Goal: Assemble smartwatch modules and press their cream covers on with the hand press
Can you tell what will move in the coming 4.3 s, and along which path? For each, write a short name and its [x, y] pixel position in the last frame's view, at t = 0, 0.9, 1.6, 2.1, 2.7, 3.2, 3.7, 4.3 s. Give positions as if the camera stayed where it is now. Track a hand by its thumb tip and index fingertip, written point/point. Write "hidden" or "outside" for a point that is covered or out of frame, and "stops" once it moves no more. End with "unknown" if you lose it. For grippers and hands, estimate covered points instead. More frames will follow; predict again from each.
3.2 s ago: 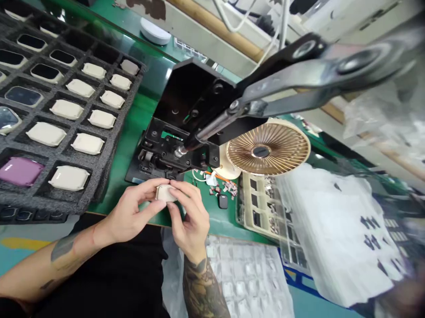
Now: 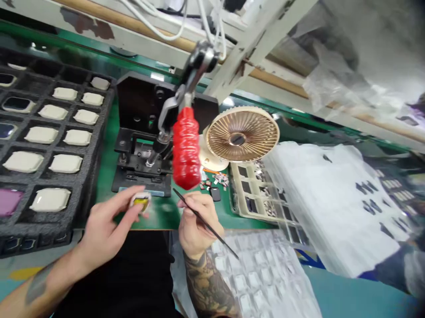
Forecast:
black tweezers: [205, 223] [178, 203] [364, 248] [187, 208] [188, 202] stops
smartwatch module with yellow battery: hidden [140, 195] [147, 198] [150, 205] [149, 207] [147, 202] [147, 204] [146, 206]
right hand: [184, 208]/[185, 201] [164, 205]/[160, 203] [342, 235]/[325, 238] [192, 207]/[183, 199] [271, 206]/[261, 199] [265, 204]/[259, 200] [274, 210]/[266, 202] [160, 206]/[156, 201]

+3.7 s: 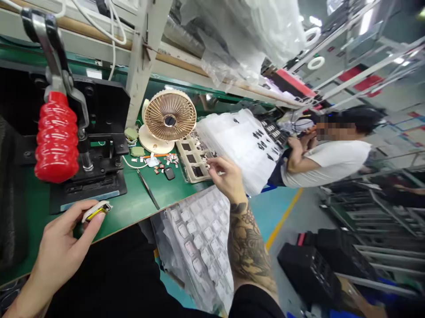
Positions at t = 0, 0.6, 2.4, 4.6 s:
cream watch cover: hidden hidden [223, 210] [95, 211]
right hand: [211, 168]/[205, 164] [113, 204]/[103, 202] [229, 207]/[226, 205] [111, 165]/[85, 143]

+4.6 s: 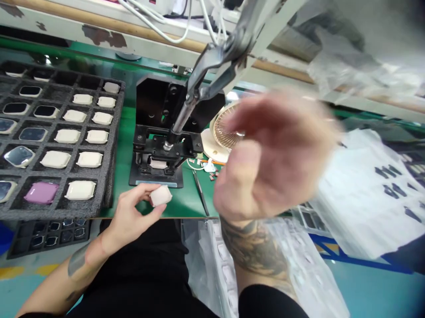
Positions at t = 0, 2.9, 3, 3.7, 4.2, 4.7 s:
black tweezers: [201, 193] [214, 205] [223, 195] [194, 195] [194, 196] [199, 192]
smartwatch module with yellow battery: [44, 111] hidden [136, 206] [160, 188] stops
right hand: [219, 161]/[203, 139] [210, 197]/[210, 187] [215, 192]/[205, 183] [181, 192]/[177, 187] [180, 194]/[176, 189] [192, 190]/[189, 186]

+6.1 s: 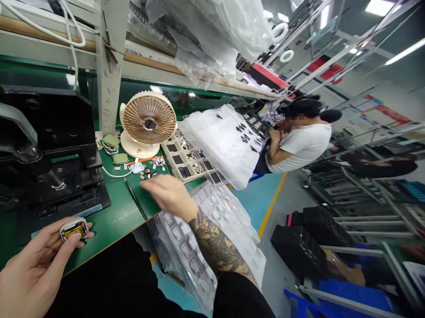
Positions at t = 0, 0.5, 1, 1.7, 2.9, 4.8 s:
smartwatch module with yellow battery: [74, 231] [75, 230] [77, 229] [84, 239] [77, 232] [73, 230]
right hand: [155, 183]/[146, 179] [190, 158]/[187, 155] [192, 153]/[186, 151] [95, 212]/[97, 214] [90, 223]/[71, 230] [189, 216]/[186, 207]

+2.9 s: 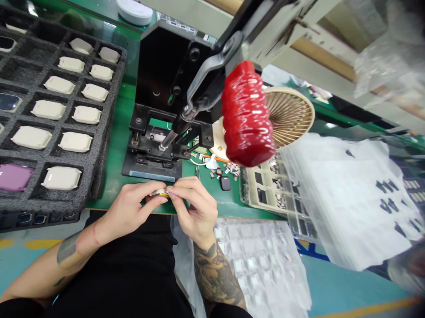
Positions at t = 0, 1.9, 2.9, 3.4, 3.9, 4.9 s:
smartwatch module with yellow battery: [159, 193] [153, 188] [161, 185] [157, 182] [161, 184] [151, 185]
cream watch cover: hidden [237, 236] [161, 189] [157, 182] [161, 184] [151, 185]
left hand: [164, 197]/[168, 193] [157, 198]/[155, 173] [160, 189]/[164, 174] [155, 185]/[160, 175] [164, 197]/[160, 180] [144, 191]/[153, 176]
right hand: [171, 192]/[165, 189] [239, 243]/[238, 233] [168, 192]/[169, 176] [186, 180]/[190, 163] unknown

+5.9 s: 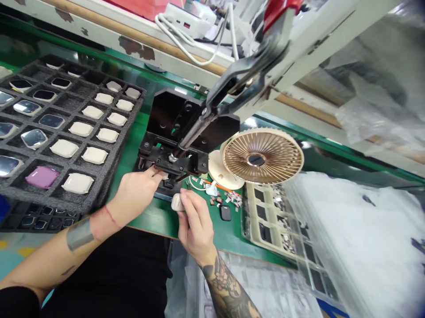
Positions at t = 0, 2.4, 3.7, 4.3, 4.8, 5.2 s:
black tweezers: hidden [227, 226] [192, 220] stops
smartwatch module with yellow battery: [178, 202] [85, 90] stops
smartwatch module with yellow battery: [51, 120] [160, 206] [161, 200] [161, 200] [159, 202] [159, 204]
left hand: [151, 178]/[163, 173] [156, 212]/[161, 199] [161, 206]/[166, 204] [162, 206]/[167, 201] [162, 206]/[168, 192] [162, 207]/[168, 192]
right hand: [182, 209]/[181, 192] [218, 222]/[219, 210] [181, 212]/[182, 210] stops

